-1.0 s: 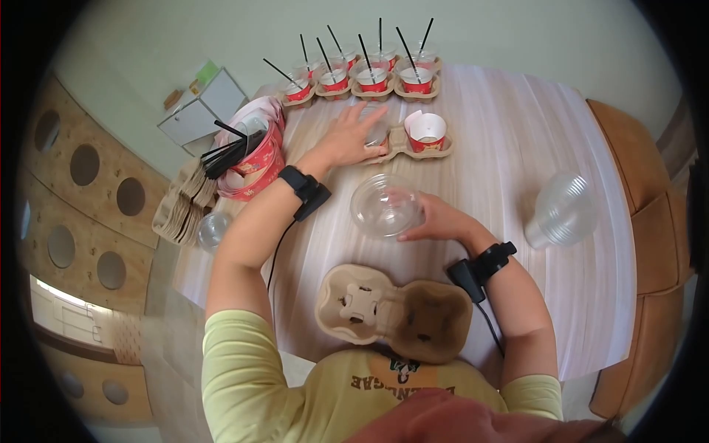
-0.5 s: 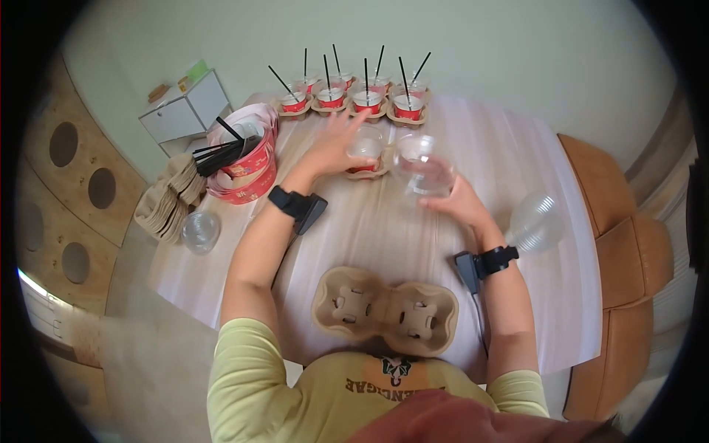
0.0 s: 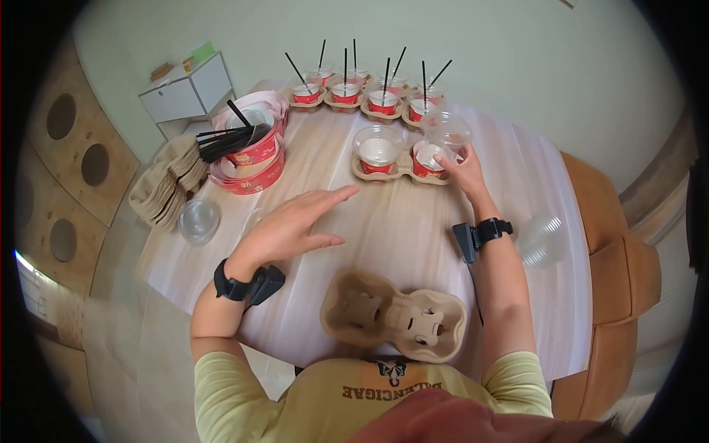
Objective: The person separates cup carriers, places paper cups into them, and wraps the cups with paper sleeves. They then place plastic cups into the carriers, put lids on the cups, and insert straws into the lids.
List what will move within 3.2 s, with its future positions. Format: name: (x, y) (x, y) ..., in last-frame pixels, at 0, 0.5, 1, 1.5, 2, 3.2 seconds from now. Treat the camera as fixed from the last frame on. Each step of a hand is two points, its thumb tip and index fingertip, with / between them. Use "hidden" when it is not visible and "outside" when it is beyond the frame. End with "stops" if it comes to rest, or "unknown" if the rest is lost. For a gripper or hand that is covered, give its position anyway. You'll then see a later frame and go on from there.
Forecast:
clear plastic cup: (446, 133) (432, 146) (437, 149) stops
cardboard carrier with two red paper cups: (403, 167) (403, 167) (403, 167) (403, 167) (403, 167) (391, 208)
left hand: (338, 243)/(356, 184) (315, 265)/(332, 217) (301, 262)/(315, 225) (303, 260)/(315, 228) (291, 248)/(297, 226) (216, 159)/(210, 155)
right hand: (435, 156)/(449, 138) (424, 164)/(439, 144) (448, 161)/(471, 130) (410, 160)/(415, 131) (464, 142)/(466, 130) (445, 219)/(440, 212)

